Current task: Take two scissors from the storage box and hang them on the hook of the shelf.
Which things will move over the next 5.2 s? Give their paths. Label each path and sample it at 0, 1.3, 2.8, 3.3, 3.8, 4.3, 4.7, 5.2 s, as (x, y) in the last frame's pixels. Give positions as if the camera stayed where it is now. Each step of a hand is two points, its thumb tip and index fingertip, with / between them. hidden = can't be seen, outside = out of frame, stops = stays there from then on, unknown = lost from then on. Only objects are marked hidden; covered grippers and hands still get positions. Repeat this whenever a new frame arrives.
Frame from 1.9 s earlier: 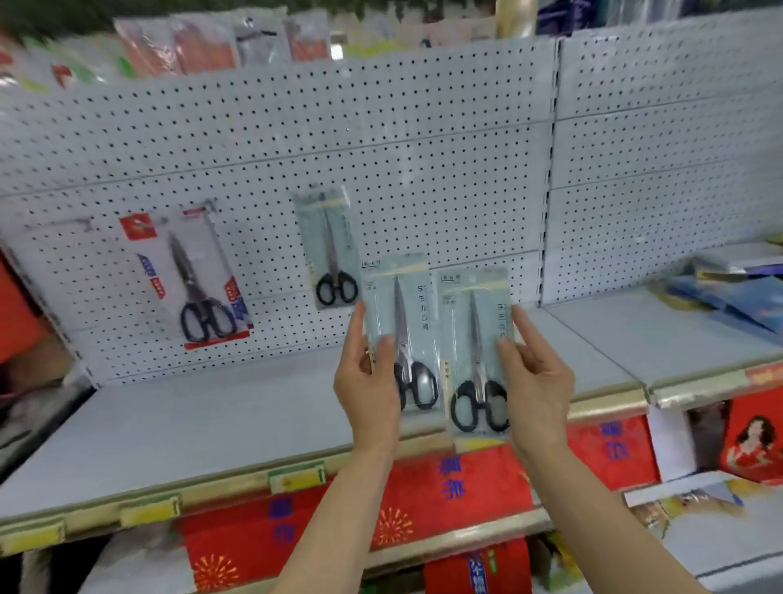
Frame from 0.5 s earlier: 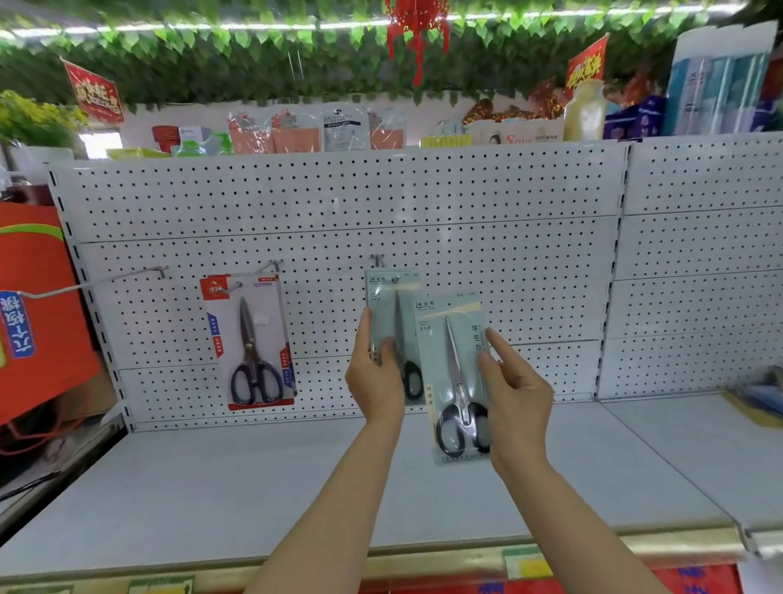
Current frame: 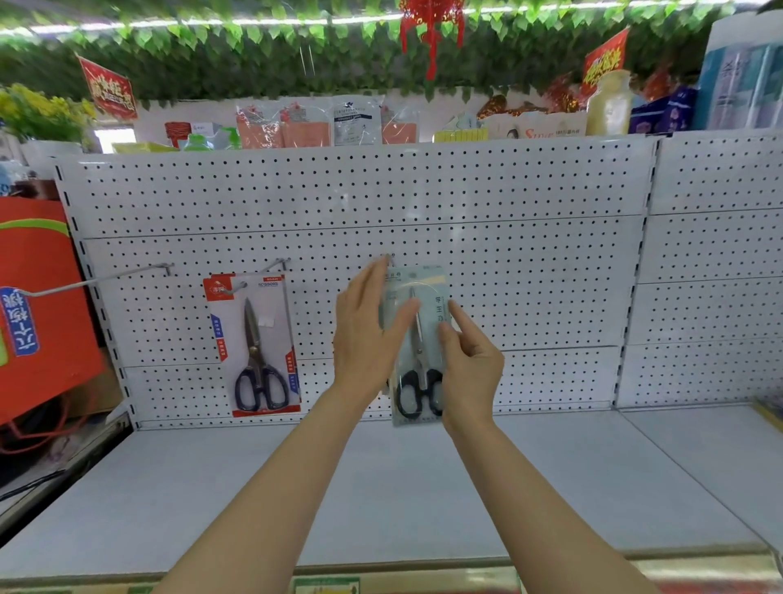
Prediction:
black-handled scissors in pale green pack: (418, 347) (405, 329) stops
black-handled scissors in pale green pack: hidden hidden outside outside outside outside outside (451, 425)
black-handled scissors in pale green pack: hidden hidden hidden hidden outside outside outside (554, 466)
left hand: (409, 297)/(384, 258) (409, 321)/(392, 268) outside outside outside outside outside/(545, 553) (466, 441)/(420, 384)
right hand: (445, 325)/(451, 299) (445, 332)/(456, 309) outside outside outside outside outside (578, 452)/(602, 415)

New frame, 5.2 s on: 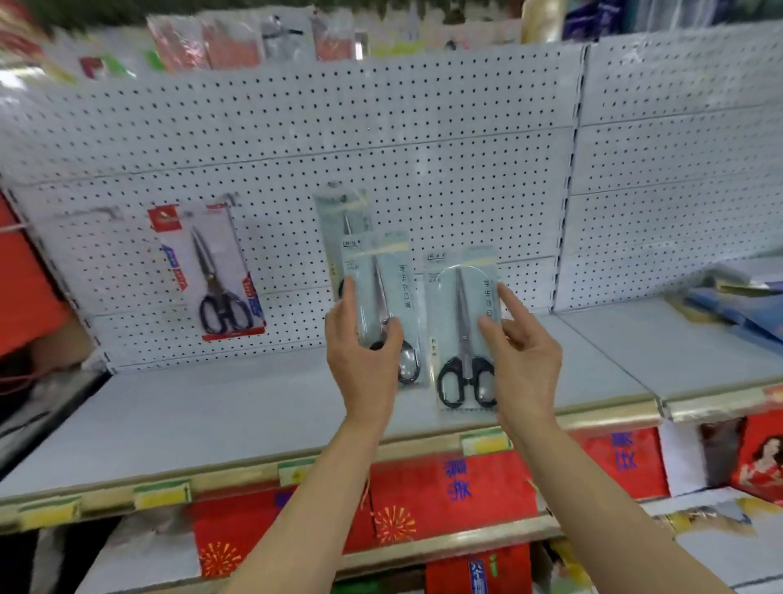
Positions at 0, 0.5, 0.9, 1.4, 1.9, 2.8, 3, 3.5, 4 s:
black-handled scissors in pale green pack: (382, 309) (356, 252) (351, 252) (339, 246) hidden hidden hidden hidden hidden
black-handled scissors in pale green pack: (465, 331) (431, 290) (417, 282) (388, 275) (357, 263) (348, 256) stops
left hand: (395, 321)/(353, 278) (364, 252)/(321, 216) (363, 258)/(321, 223) (343, 258)/(312, 229) (351, 220)/(324, 180) (370, 231)/(349, 175) (423, 255)/(412, 190) (568, 448)/(570, 392) outside
right hand: (482, 317)/(499, 285) (445, 273)/(460, 240) (432, 265)/(446, 231) (401, 257)/(413, 224) (365, 246)/(375, 218) (409, 243)/(422, 213) (457, 244)/(473, 206) (629, 430)/(647, 396) outside

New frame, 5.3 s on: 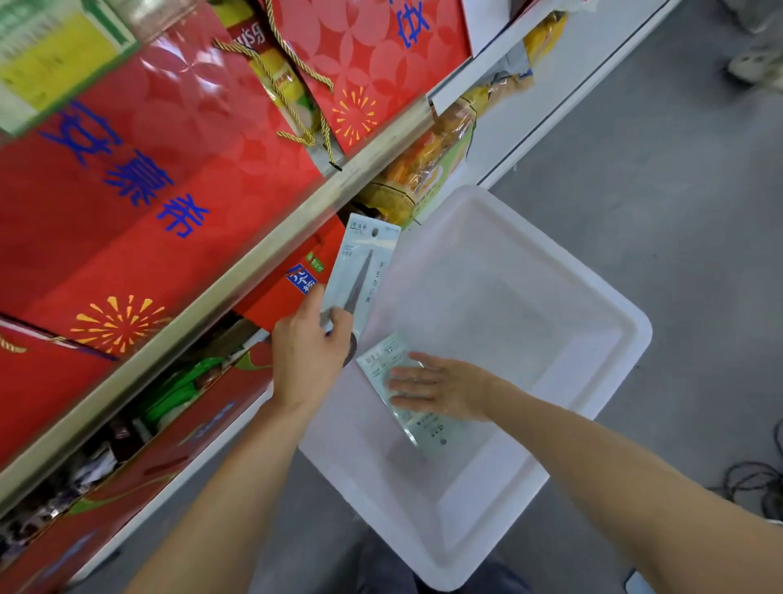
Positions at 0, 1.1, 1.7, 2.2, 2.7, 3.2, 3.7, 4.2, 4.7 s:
black-handled scissors in pale green pack: (358, 285) outside hidden hidden hidden hidden hidden hidden hidden
black-handled scissors in pale green pack: (407, 394) (310, 276) hidden hidden hidden hidden hidden hidden hidden
left hand: (330, 309)/(327, 309) outside unknown
right hand: (436, 401)/(396, 395) (381, 251)/(371, 163) unknown

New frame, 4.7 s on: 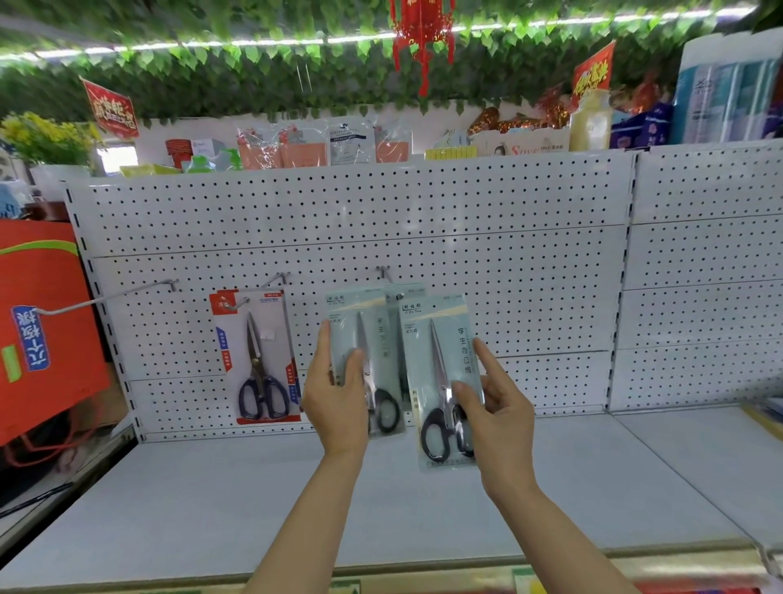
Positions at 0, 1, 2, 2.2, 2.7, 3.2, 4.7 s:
black-handled scissors in pale green pack: (366, 363) (340, 365) (390, 368) (393, 366) (405, 357) (404, 354) (400, 349)
black-handled scissors in pale green pack: (440, 378) (403, 355) hidden hidden hidden hidden hidden
left hand: (358, 350)/(324, 321) (331, 355)/(295, 325) (375, 354)/(370, 345) (378, 352)/(373, 342) (393, 338)/(390, 329) (390, 341)/(387, 333) (397, 330)/(383, 269)
right hand: (458, 383)/(478, 336) (417, 361)/(430, 330) (409, 353)/(407, 346) (410, 352)/(409, 346) (420, 341)/(418, 338) (417, 341)/(416, 338) (410, 345)/(422, 332)

